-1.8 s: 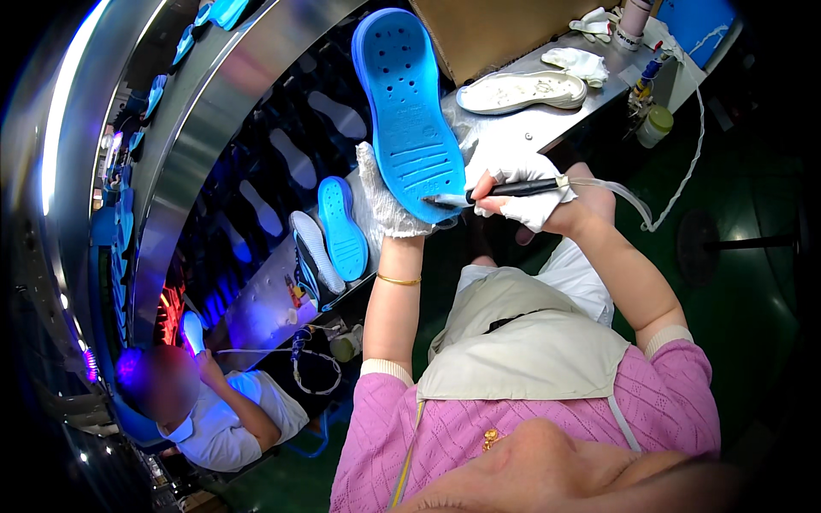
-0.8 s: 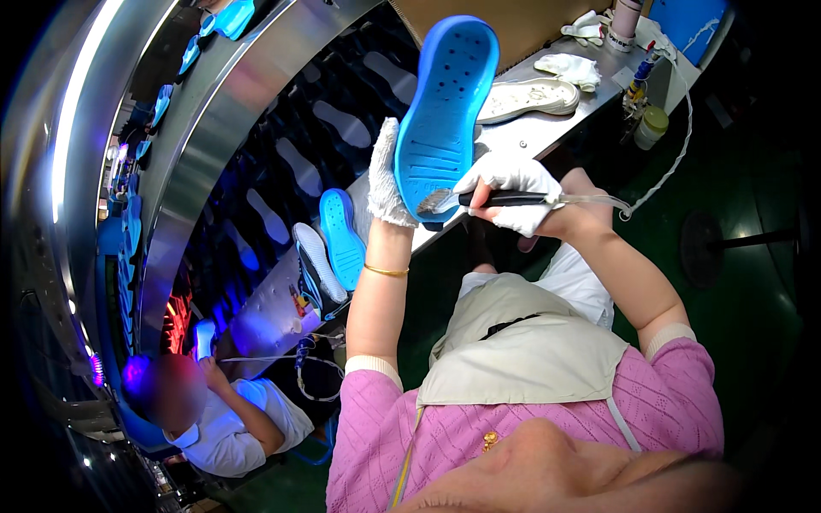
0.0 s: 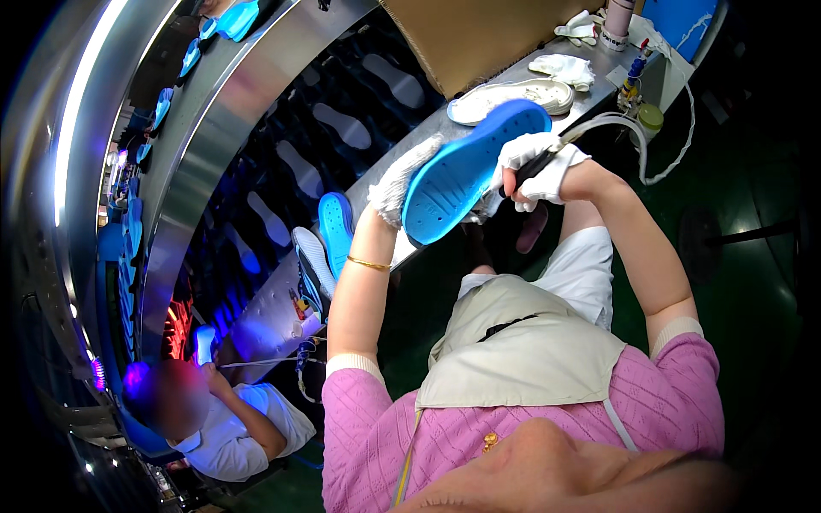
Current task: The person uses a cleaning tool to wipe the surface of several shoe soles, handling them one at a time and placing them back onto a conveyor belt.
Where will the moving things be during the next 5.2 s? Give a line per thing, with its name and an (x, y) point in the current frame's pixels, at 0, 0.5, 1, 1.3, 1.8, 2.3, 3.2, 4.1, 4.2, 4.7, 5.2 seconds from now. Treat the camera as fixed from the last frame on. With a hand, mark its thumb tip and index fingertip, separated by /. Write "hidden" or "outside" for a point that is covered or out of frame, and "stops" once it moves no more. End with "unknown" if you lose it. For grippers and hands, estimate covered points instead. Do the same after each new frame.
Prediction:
black-handled brush with hose: (523, 173) (498, 190) (487, 180) (498, 84) (478, 200) (459, 187) (472, 150) (496, 160) (503, 154) (507, 207) (445, 238)
blue shoe sole: (472, 171) (433, 144) (436, 155) (445, 180) (410, 172) (384, 173) (196, 87) stops
blue shoe sole: hidden hidden hidden hidden hidden (130, 229) (130, 229) (138, 235) (192, 241) (436, 282) (455, 253)
left hand: (431, 137)/(454, 146) (385, 156)/(438, 137) (382, 173)/(432, 151) (387, 186)/(454, 167) (359, 184)/(402, 166) (333, 201)/(375, 172) (164, 149)/(161, 140) (92, 301)/(97, 281) (107, 295)/(125, 287) (369, 239)/(441, 214) (379, 235)/(422, 198)
right hand: (510, 203)/(505, 194) (468, 211)/(469, 206) (466, 192)/(465, 184) (466, 100)/(472, 92) (470, 209)/(461, 204) (452, 190)/(445, 187) (461, 172)/(462, 157) (477, 170)/(478, 158) (487, 162)/(491, 151) (485, 216)/(494, 205) (432, 237)/(430, 224)

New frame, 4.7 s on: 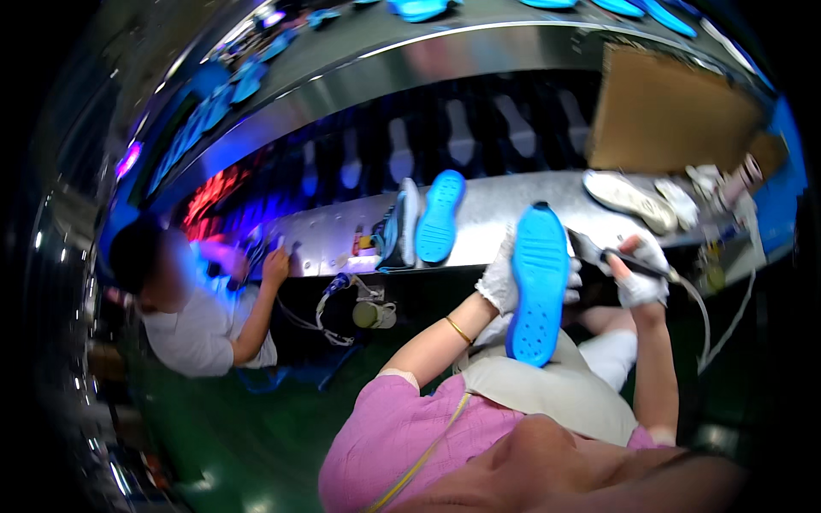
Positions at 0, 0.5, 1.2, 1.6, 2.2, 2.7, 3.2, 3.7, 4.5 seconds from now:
black-handled brush with hose: (626, 260) (585, 252) (587, 288) (603, 272) (609, 254) (594, 255) (594, 241) (602, 218) (605, 221)
blue shoe sole: (539, 285) (561, 274) (542, 281) (547, 237) (527, 178) (550, 160) (560, 182) (555, 187) (565, 242)
left hand: (507, 219)/(568, 239) (516, 222)/(557, 219) (508, 227)/(559, 241) (511, 218)/(558, 225) (487, 188)/(550, 160) (510, 167)/(567, 160) (560, 146)/(566, 170) (557, 150)/(563, 175) (540, 205)/(562, 209)
right hand: (609, 257)/(618, 254) (576, 246)/(581, 236) (568, 291)/(575, 280) (581, 277)/(587, 269) (587, 262)/(590, 256) (581, 266)/(582, 256) (576, 252)/(577, 245) (588, 234)/(588, 229) (590, 218)/(597, 211)

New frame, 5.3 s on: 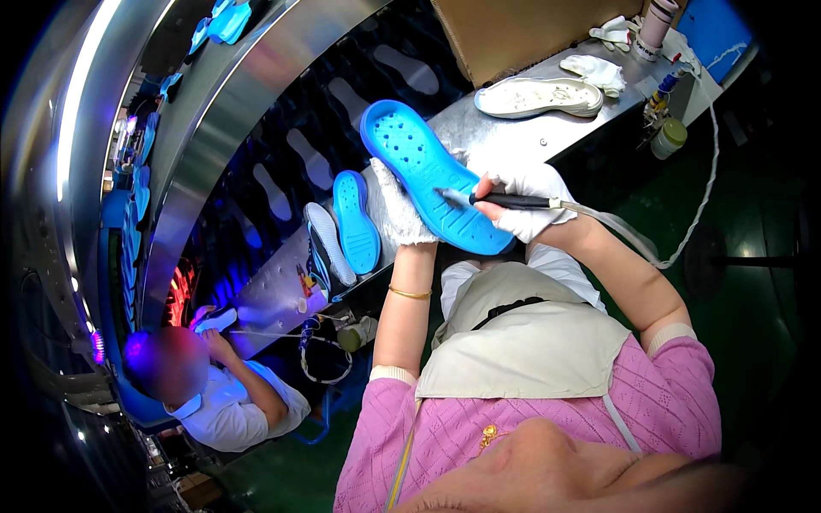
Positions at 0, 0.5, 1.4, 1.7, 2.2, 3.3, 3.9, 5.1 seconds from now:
black-handled brush with hose: (503, 200) (517, 161) (503, 189) (504, 225) (488, 200) (560, 81) (522, 192) (553, 151)
blue shoe sole: (434, 178) (437, 151) (404, 120) (394, 114) (454, 128) (471, 158) (431, 154) (222, 137)
left hand: (372, 166)/(414, 142) (379, 179)/(432, 143) (355, 159)/(407, 116) (342, 151)/(402, 106) (399, 115)/(441, 121) (418, 141)/(481, 143) (384, 156)/(431, 143) (172, 186)/(223, 103)
right hand: (480, 224)/(480, 210) (488, 172)/(491, 164) (480, 208)/(481, 197) (487, 239)/(488, 230) (479, 217)/(474, 209) (530, 90)/(532, 85) (509, 191)/(502, 185) (534, 153)/(533, 140)

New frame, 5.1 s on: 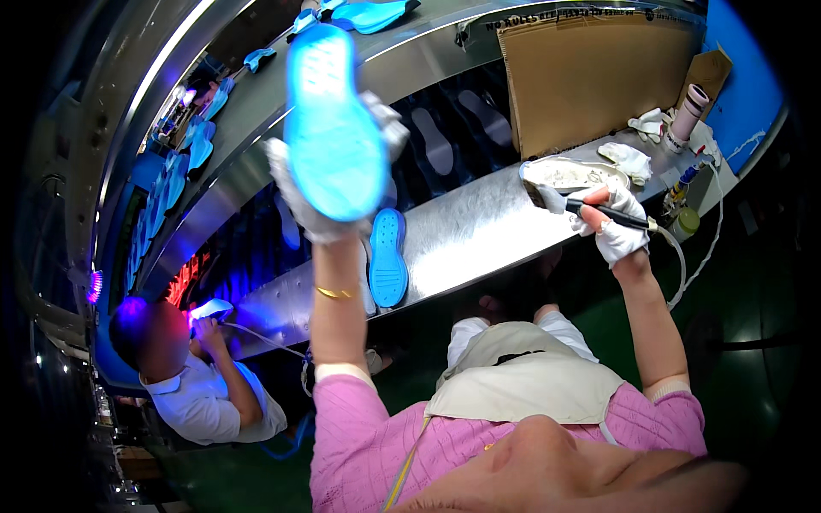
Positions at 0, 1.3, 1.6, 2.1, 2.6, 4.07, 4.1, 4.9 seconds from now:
black-handled brush with hose: (597, 212) (570, 213) (588, 215) (578, 207) (577, 207) (584, 212) (588, 212) (572, 244)
blue shoe sole: (331, 124) (266, 75) (268, 73) (293, 53) (291, 52) (284, 42) stops
blue shoe sole: (200, 145) (200, 145) (200, 145) (200, 145) (200, 145) (206, 137) (207, 137) (477, 300)
left hand: (271, 144)/(347, 95) (293, 106)/(235, 102) (299, 70)/(248, 84) (331, 57)/(281, 55) (315, 35)/(306, 28) (215, 150)/(210, 151) (219, 148)/(212, 149) (419, 238)/(481, 226)
right hand: (582, 211)/(582, 201) (561, 219)/(564, 208) (578, 220)/(581, 208) (569, 214)/(571, 203) (567, 215)/(569, 201) (575, 219)/(578, 206) (573, 219)/(578, 208) (553, 244)/(559, 237)

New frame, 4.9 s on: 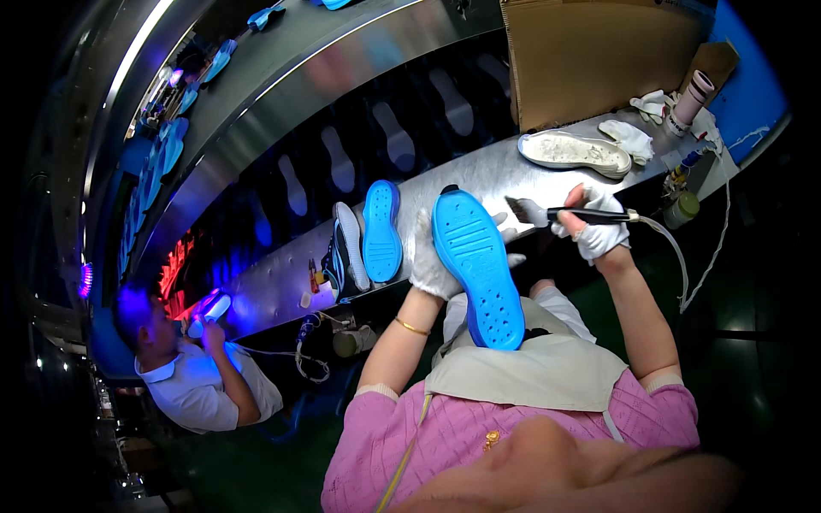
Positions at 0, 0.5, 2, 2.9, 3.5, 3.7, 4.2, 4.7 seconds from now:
black-handled brush with hose: (575, 215) (526, 220) (531, 246) (541, 222) (553, 195) (566, 204) (562, 196) (528, 233)
blue shoe sole: (478, 269) (508, 248) (441, 175) (500, 158) (500, 174) (483, 157) (494, 212) (492, 219)
left hand: (418, 204)/(482, 193) (446, 205)/(488, 186) (390, 194)/(443, 147) (476, 144)/(502, 153) (498, 137)/(501, 155) (459, 126)/(481, 138) (455, 195)/(492, 186) (451, 196)/(488, 184)
right hand: (556, 214)/(562, 208) (508, 220)/(514, 206) (517, 249)/(516, 243) (528, 243)/(526, 235) (540, 218)/(540, 212) (547, 219)/(548, 212) (540, 196)/(548, 186) (519, 233)/(519, 219)

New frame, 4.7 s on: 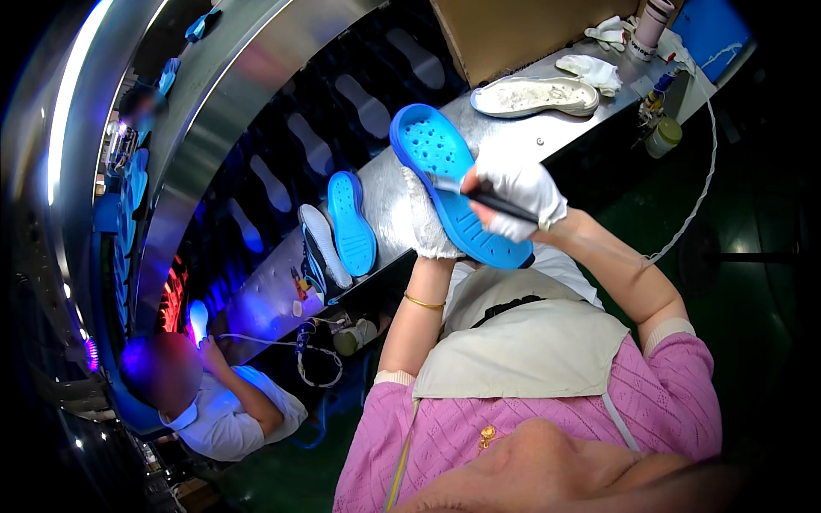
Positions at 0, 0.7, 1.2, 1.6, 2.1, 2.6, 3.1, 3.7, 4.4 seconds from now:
black-handled brush with hose: (490, 200) (505, 176) (487, 216) (499, 186) (494, 201) (499, 191) (519, 169) (478, 229) (499, 161)
blue shoe sole: (452, 190) (434, 156) (399, 131) (395, 122) (424, 118) (469, 151) (470, 154) (443, 140) (433, 173)
left hand: (405, 175)/(443, 151) (379, 187)/(430, 149) (359, 176)/(403, 127) (346, 164)/(397, 114) (360, 135)/(418, 115) (425, 123)/(458, 131) (421, 127)/(456, 137) (391, 163)/(436, 141) (378, 182)/(436, 159)
right hand: (481, 201)/(475, 187) (480, 191)/(484, 182) (469, 222)/(469, 216) (477, 213)/(475, 203) (483, 217)/(483, 207) (492, 223)/(484, 214) (506, 204)/(501, 188) (464, 225)/(463, 216) (477, 169)/(482, 155)

